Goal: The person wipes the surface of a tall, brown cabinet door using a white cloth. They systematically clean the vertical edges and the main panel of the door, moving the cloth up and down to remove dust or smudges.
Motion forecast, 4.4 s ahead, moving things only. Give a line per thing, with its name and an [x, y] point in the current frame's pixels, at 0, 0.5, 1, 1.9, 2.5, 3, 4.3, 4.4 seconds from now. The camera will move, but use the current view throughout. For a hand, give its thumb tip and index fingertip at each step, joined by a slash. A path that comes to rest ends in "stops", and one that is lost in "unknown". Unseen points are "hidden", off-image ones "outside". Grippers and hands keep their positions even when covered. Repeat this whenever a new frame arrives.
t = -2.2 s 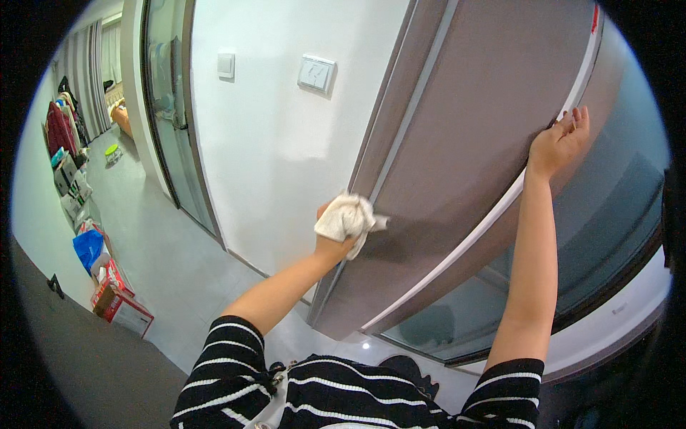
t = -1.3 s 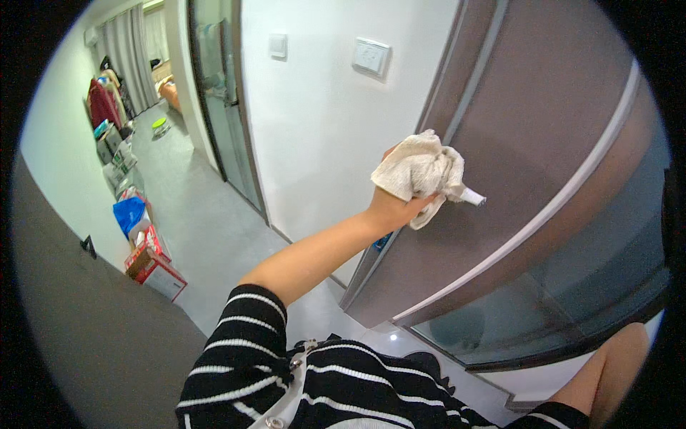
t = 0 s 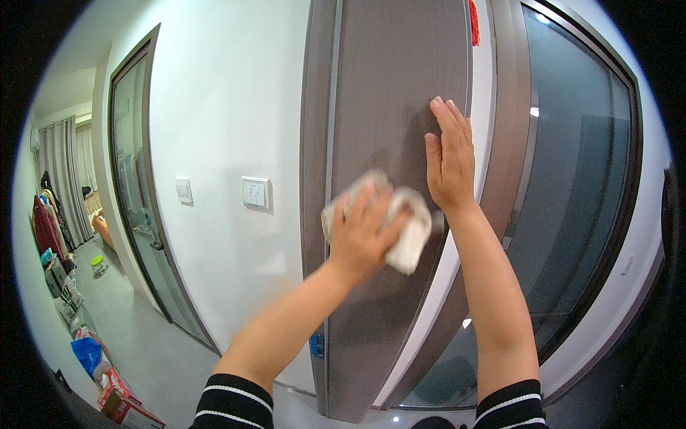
white cleaning cloth: [384, 220] [365, 73] [369, 317] [354, 136] [315, 188] [312, 343] [313, 286] [313, 289]
left hand: [393, 237]/[404, 216] [377, 104]/[373, 65] [376, 327]/[390, 319] [304, 314]/[325, 312] [296, 351]/[303, 353] [268, 369]/[275, 371] [317, 294]/[299, 279] [314, 301]/[299, 285]
right hand: [429, 134]/[429, 106] [454, 149]/[460, 117] [430, 174]/[434, 132] [373, 183]/[356, 144] [318, 206]/[313, 200] [316, 353]/[313, 347] [376, 328]/[374, 310] [377, 329]/[373, 312]

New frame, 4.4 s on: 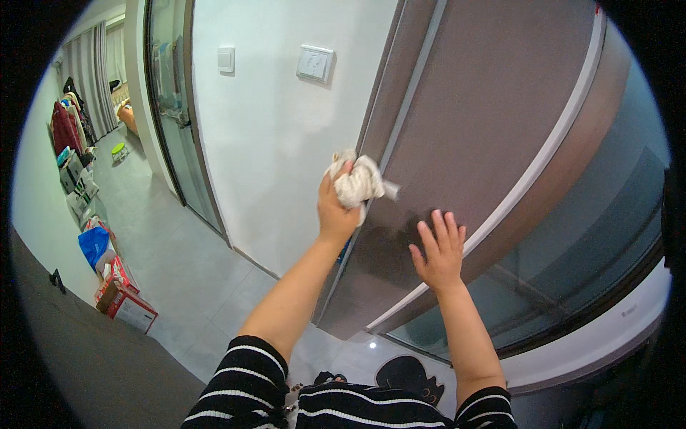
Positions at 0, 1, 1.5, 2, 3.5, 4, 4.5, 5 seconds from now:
white cleaning cloth: [358, 181] [383, 297] [522, 220] [471, 244] [454, 249] [453, 255] [446, 272] [431, 291]
left hand: [356, 195]/[344, 173] [384, 306]/[385, 277] [424, 335]/[414, 280] [463, 264]/[454, 223] [408, 321]/[400, 283] [393, 329]/[386, 295] [406, 320]/[406, 285] [426, 317]/[422, 281]
right hand: [414, 246]/[419, 225] [407, 306]/[423, 277] [515, 225]/[543, 201] [459, 247]/[489, 217] [438, 252]/[476, 231] [444, 259]/[470, 236] [441, 269]/[460, 249] [431, 282]/[433, 271]

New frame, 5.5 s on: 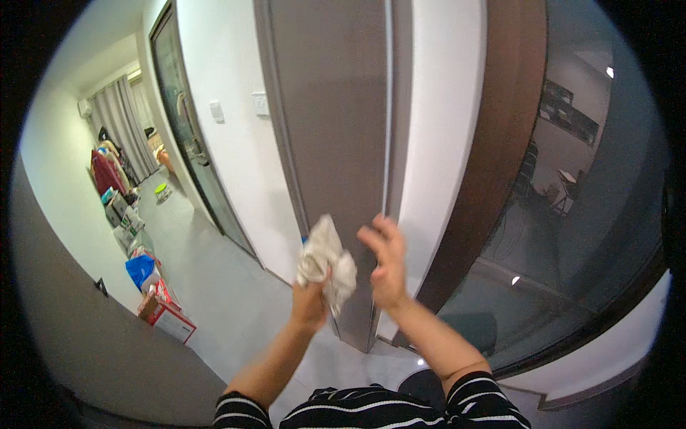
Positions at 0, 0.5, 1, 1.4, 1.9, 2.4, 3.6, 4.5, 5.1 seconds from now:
white cleaning cloth: [327, 264] [347, 243] [315, 131] [322, 227] [297, 275] [313, 281] [305, 242] [306, 15] [350, 85]
left hand: [326, 266]/[323, 247] [349, 256]/[342, 237] [322, 146]/[301, 121] [319, 217]/[322, 210] [289, 235]/[296, 224] [284, 281]/[318, 253] [271, 220]/[310, 206] [343, 38]/[305, 5] [361, 110]/[351, 71]
right hand: [369, 269]/[362, 231] [382, 164]/[394, 137] [385, 163]/[399, 137] [383, 164]/[395, 139] [328, 305]/[328, 272] [289, 236]/[295, 213] [317, 270]/[303, 237] [395, 182]/[409, 155] [395, 181]/[409, 154]

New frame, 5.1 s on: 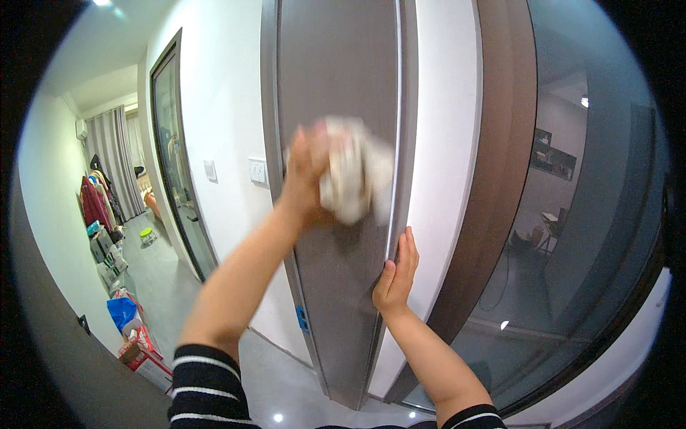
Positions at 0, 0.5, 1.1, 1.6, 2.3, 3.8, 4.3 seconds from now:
white cleaning cloth: [348, 169] [338, 254] [303, 103] [314, 142] [329, 254] [278, 242] [276, 249]
left hand: [357, 193]/[351, 156] [353, 271]/[349, 244] [341, 133]/[275, 90] [337, 171]/[313, 128] [337, 270]/[336, 249] [294, 248]/[277, 230] [288, 249]/[279, 237]

